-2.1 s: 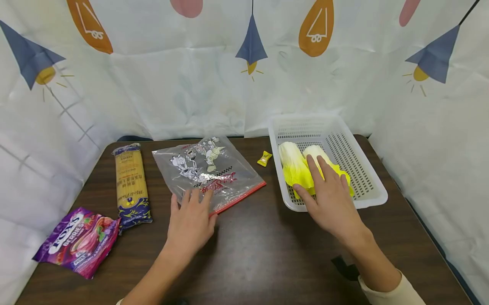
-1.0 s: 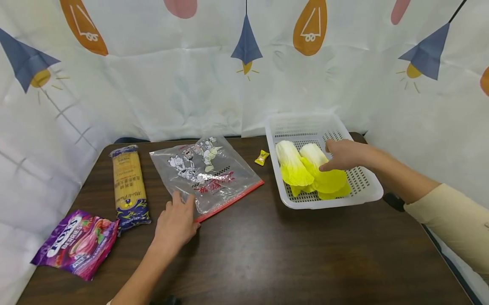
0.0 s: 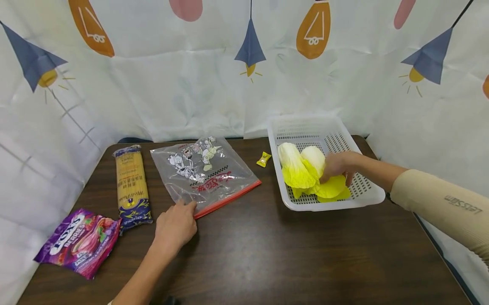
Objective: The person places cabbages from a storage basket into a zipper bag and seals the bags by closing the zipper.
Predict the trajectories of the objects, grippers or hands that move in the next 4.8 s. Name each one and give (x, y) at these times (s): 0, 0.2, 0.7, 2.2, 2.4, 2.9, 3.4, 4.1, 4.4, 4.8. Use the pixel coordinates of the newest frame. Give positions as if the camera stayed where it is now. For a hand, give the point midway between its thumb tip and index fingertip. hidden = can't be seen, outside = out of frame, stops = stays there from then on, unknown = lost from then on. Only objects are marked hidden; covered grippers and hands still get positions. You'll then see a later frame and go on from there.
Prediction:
clear zipper bag with red seal: (205, 174) (205, 173) (212, 172) (209, 162) (208, 161) (208, 162) (205, 161) (209, 162) (208, 163) (207, 167)
yellow and white cabbage: (324, 174) (324, 173) (327, 170) (323, 150) (317, 152) (288, 175) (255, 205) (245, 203) (240, 197) (227, 207)
left hand: (182, 217) (181, 218) (179, 211) (172, 182) (172, 180) (172, 178) (171, 178) (178, 183) (182, 183) (186, 182)
right hand: (319, 178) (318, 180) (321, 172) (320, 146) (313, 146) (285, 171) (250, 205) (240, 200) (233, 201) (220, 211)

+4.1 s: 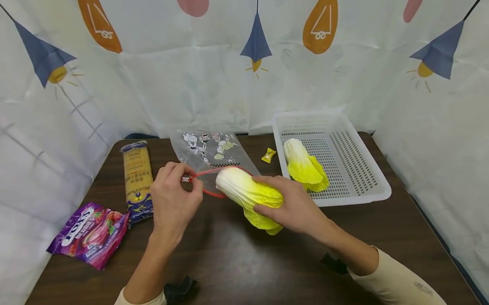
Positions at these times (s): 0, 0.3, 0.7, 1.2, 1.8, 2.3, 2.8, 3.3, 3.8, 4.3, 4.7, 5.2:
yellow and white cabbage: (251, 197) (246, 192) (233, 201) (230, 204) (231, 193) (237, 189) (241, 185) (242, 185) (243, 185) (244, 187) (244, 192) (244, 192)
left hand: (185, 178) (189, 178) (193, 177) (195, 178) (194, 176) (198, 182) (201, 185) (203, 179) stops
right hand: (245, 195) (239, 196) (226, 206) (223, 196) (226, 200) (233, 192) (240, 184) (241, 184) (241, 187) (244, 186) (252, 177) (275, 143)

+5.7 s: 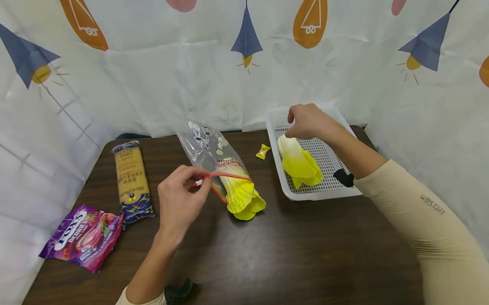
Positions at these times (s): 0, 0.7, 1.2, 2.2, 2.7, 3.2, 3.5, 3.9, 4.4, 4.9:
yellow and white cabbage: (298, 161) (297, 162) (297, 161) (303, 155) (307, 147) (310, 139) (309, 139) (302, 145) (290, 168) (269, 204)
right hand: (282, 129) (286, 151) (286, 151) (290, 146) (295, 136) (300, 127) (300, 125) (294, 133) (280, 156) (258, 194)

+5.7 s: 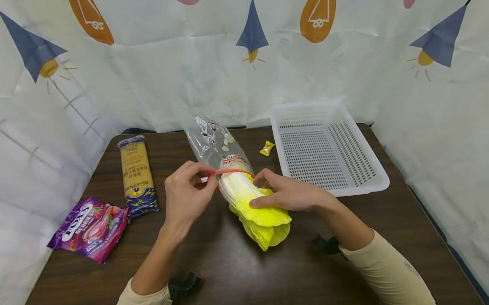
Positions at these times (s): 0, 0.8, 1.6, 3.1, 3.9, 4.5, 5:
clear zipper bag with red seal: (219, 152) (214, 151) (206, 153) (207, 151) (199, 158) (187, 156) (205, 159)
yellow and white cabbage: hidden hidden hidden (250, 192) (252, 211) (246, 211) (243, 192)
yellow and white cabbage: (254, 208) (242, 194) (233, 173) (227, 185) (220, 191) (215, 189) (201, 185)
left hand: (205, 175) (207, 176) (214, 179) (201, 164) (187, 158) (177, 155) (158, 149)
right hand: (245, 196) (237, 190) (234, 185) (255, 193) (242, 206) (237, 206) (241, 188)

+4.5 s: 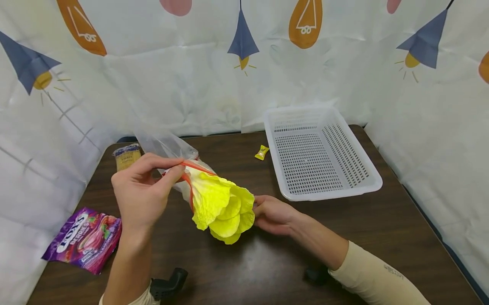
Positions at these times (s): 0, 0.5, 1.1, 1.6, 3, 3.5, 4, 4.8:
clear zipper bag with red seal: (180, 163) (197, 165) (206, 165) (215, 157) (216, 155) (215, 153) (214, 157) (220, 154)
yellow and white cabbage: (235, 215) (232, 197) (226, 164) (235, 153) (236, 157) (236, 157) (238, 158) (241, 152)
yellow and white cabbage: (209, 194) (195, 191) (177, 166) (197, 154) (204, 162) (204, 162) (205, 167) (207, 172)
left hand: (169, 161) (150, 156) (148, 152) (157, 148) (140, 137) (143, 139) (145, 139) (147, 138)
right hand: (232, 211) (235, 192) (246, 165) (249, 147) (262, 122) (242, 116) (161, 133) (156, 136)

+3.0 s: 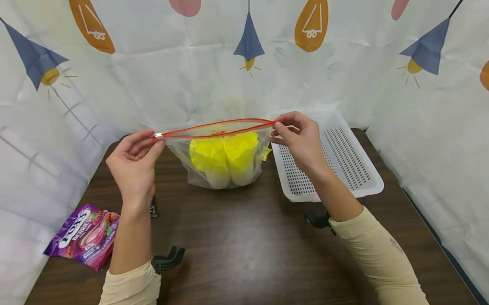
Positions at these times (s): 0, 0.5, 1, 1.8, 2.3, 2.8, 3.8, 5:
yellow and white cabbage: (241, 157) (242, 157) (243, 158) (246, 152) (244, 161) (240, 159) (241, 159) (230, 151)
yellow and white cabbage: (210, 161) (210, 160) (210, 166) (213, 171) (211, 166) (210, 162) (210, 164) (200, 158)
left hand: (147, 135) (150, 137) (152, 137) (155, 136) (153, 137) (151, 137) (146, 135) (152, 184)
right hand: (267, 122) (249, 116) (169, 131) (163, 134) (180, 132) (219, 128) (266, 119) (256, 153)

